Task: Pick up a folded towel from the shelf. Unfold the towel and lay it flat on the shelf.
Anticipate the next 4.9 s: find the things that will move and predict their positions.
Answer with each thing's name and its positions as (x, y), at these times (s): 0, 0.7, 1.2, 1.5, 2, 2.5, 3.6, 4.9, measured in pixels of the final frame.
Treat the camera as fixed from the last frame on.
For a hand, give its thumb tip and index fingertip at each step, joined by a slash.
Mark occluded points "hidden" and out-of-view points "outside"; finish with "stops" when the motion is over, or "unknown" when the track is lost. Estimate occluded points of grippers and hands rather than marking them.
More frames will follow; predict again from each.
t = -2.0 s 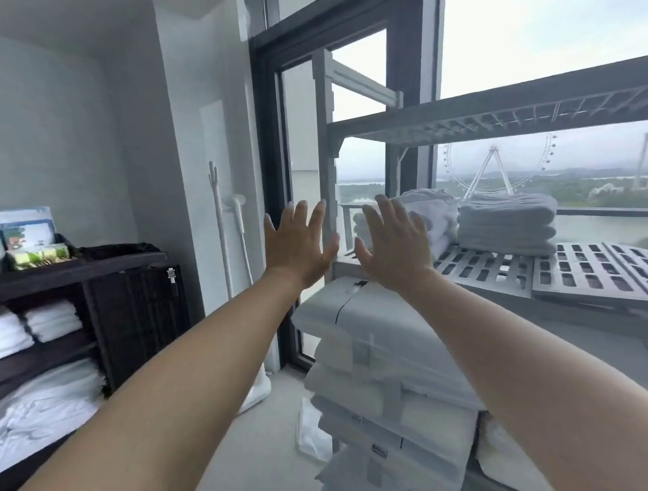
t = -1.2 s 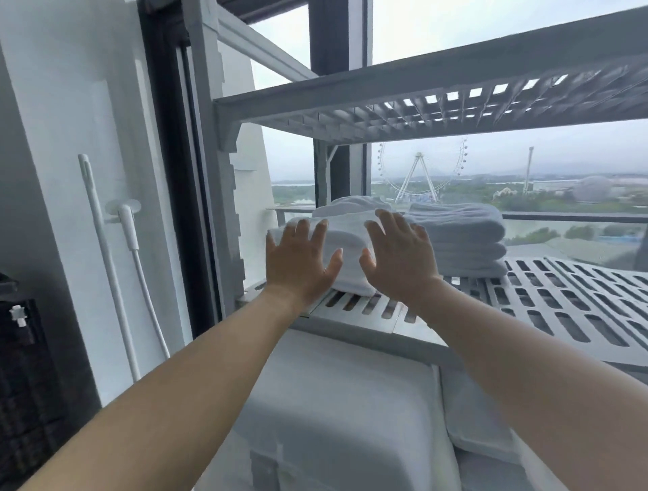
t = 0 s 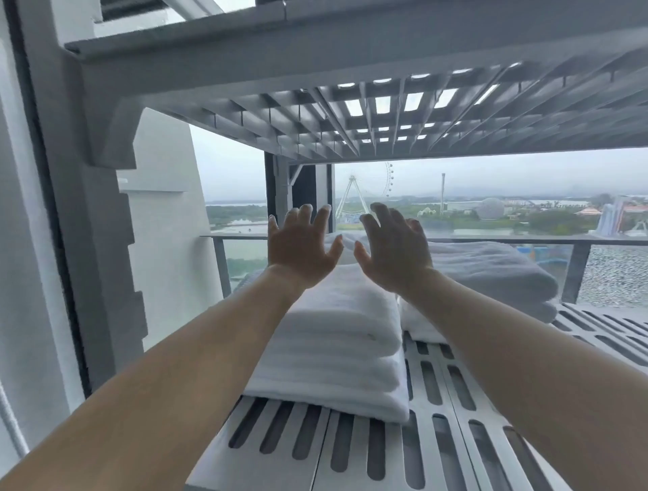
white towel: (347, 246) (347, 246) (337, 254) (338, 256) (337, 253) (338, 252) (363, 260) (623, 378)
left hand: (339, 235)/(324, 205) (336, 232)/(329, 205) (336, 253)/(323, 235) (336, 278)/(327, 242) (316, 257)/(328, 245) (321, 255)/(331, 239) (339, 266)/(364, 234) (532, 384)/(632, 347)
right hand: (356, 243)/(368, 222) (340, 241)/(346, 210) (341, 278)/(347, 241) (351, 276)/(347, 241) (358, 269)/(344, 243) (359, 267)/(341, 243) (393, 280)/(375, 244) outside

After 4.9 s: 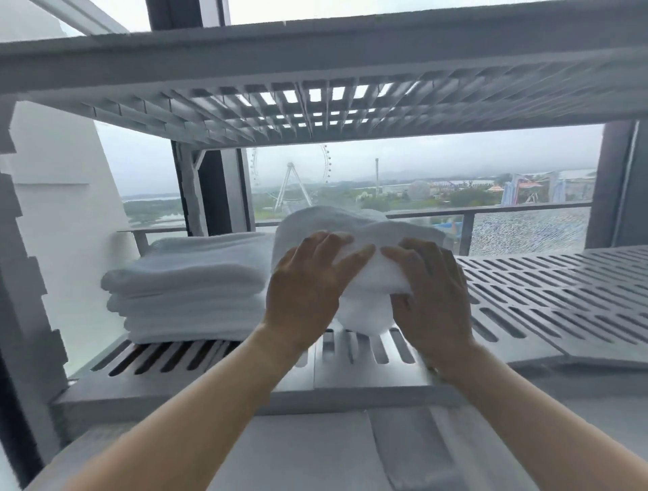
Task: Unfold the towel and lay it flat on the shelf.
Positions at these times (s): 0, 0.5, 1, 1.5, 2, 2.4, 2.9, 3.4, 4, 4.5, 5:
white towel: (359, 265) (535, 268) (570, 248) outside outside outside outside outside outside outside (616, 272)
left hand: (326, 281)/(364, 248) (488, 276)/(543, 243) (541, 246)/(590, 220) (630, 235)/outside outside outside outside outside outside outside/(640, 211) (576, 262)/(599, 233)
right hand: (405, 290)/(391, 250) (582, 295)/(568, 251) (618, 262)/(607, 226) outside outside outside outside outside outside outside (617, 273)/(591, 256)

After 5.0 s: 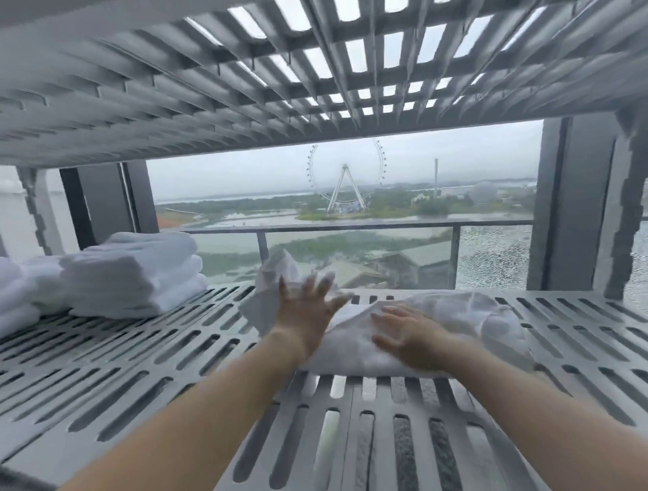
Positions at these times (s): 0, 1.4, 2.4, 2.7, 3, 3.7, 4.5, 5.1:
white towel: (370, 332) (494, 349) (501, 354) (511, 352) (550, 387) (510, 386) (486, 350) (495, 356)
left hand: (305, 315)/(349, 280) (480, 341)/(475, 313) (463, 346)/(456, 323) (448, 367)/(442, 338) (462, 423)/(465, 385) (484, 363)/(479, 349) (435, 321)/(451, 301) (439, 327)/(453, 295)
right hand: (370, 334)/(370, 305) (502, 339)/(483, 313) (517, 340)/(523, 323) (551, 382)/(559, 348) (619, 453)/(604, 418) (520, 350)/(502, 338) (498, 321)/(491, 294) (517, 297)/(505, 283)

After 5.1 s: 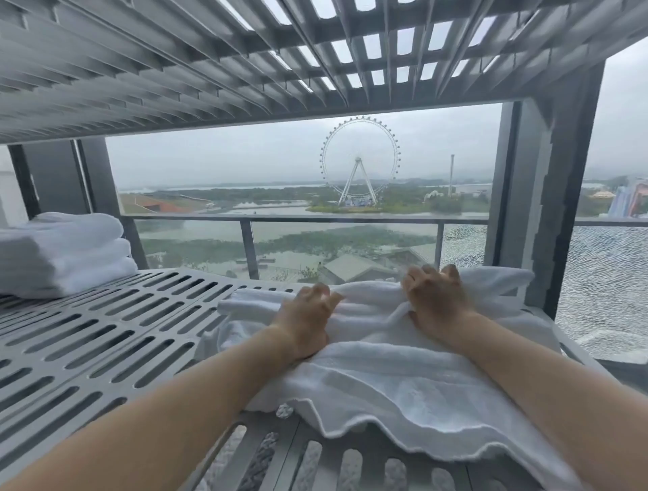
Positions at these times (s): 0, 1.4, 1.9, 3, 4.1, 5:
white towel: (375, 359) (366, 383) (373, 374) (325, 439) (359, 400) (360, 359)
left hand: (319, 325)/(343, 292) (223, 381)/(260, 378) (267, 394)/(270, 370) (147, 454)/(189, 474) (314, 341)/(310, 312) (296, 269)/(323, 246)
right hand: (410, 298)/(403, 282) (324, 431)/(314, 409) (285, 436)/(299, 398) (245, 465)/outside (391, 336)/(377, 307) (432, 294)/(422, 276)

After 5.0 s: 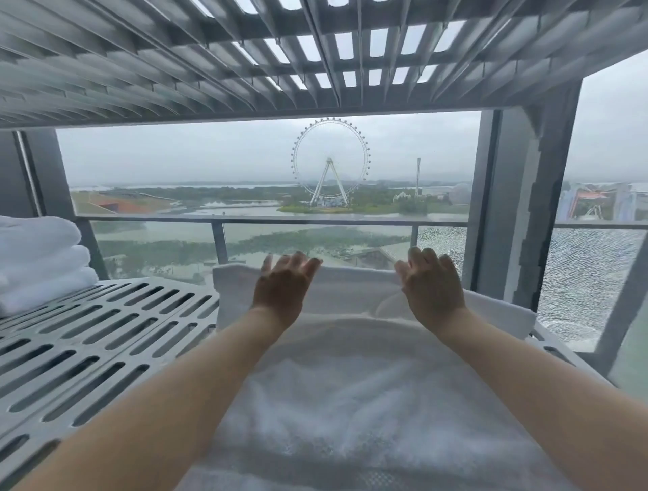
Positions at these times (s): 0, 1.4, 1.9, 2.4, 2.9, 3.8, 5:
white towel: (359, 375) (352, 394) (372, 382) (373, 374) (360, 374) (350, 379) (353, 381)
left hand: (288, 279)/(316, 254) (335, 346)/(341, 320) (375, 305)/(372, 307) (377, 311)/(385, 297) (376, 325)/(370, 303) (336, 318)/(333, 299) (312, 315)/(305, 298)
right hand: (429, 303)/(419, 284) (352, 327)/(338, 325) (411, 316)/(407, 306) (420, 284)/(413, 284) (381, 319)/(388, 302) (353, 322)/(362, 303) (308, 309)/(310, 301)

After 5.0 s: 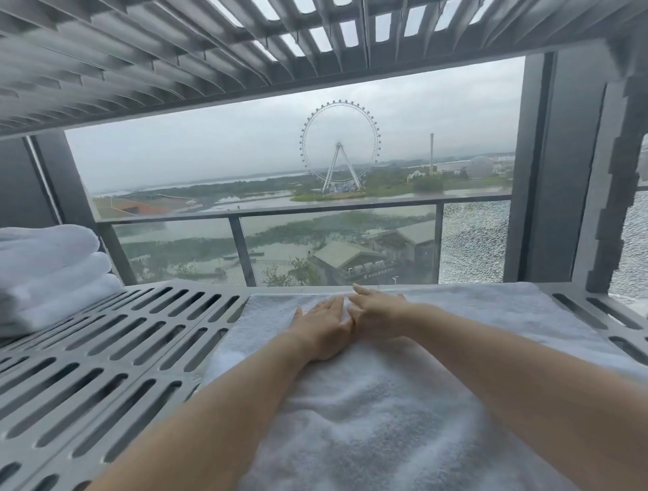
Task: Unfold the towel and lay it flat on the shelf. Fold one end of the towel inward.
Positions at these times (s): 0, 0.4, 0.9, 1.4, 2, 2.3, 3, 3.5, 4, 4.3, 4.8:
white towel: (405, 385) (391, 378) (397, 376) (407, 376) (410, 380) (420, 385) (422, 418) (412, 451) (400, 460) (405, 405) (397, 413)
left hand: (352, 313)/(341, 293) (344, 306)/(328, 287) (346, 308)/(351, 291) (440, 309)/(436, 289) (463, 312)/(445, 288) (460, 322)/(435, 298) (393, 376)/(380, 338) (316, 423)/(301, 368) (312, 449)/(301, 385) (310, 390)/(307, 346) (286, 417)/(303, 377)
right hand: (347, 307)/(347, 297) (350, 308)/(363, 289) (373, 300)/(376, 286) (442, 300)/(431, 287) (489, 298)/(480, 277) (470, 304)/(464, 283) (394, 363)/(388, 333) (352, 405)/(363, 357) (330, 424)/(345, 369) (329, 374)/(345, 339) (338, 417)/(332, 397)

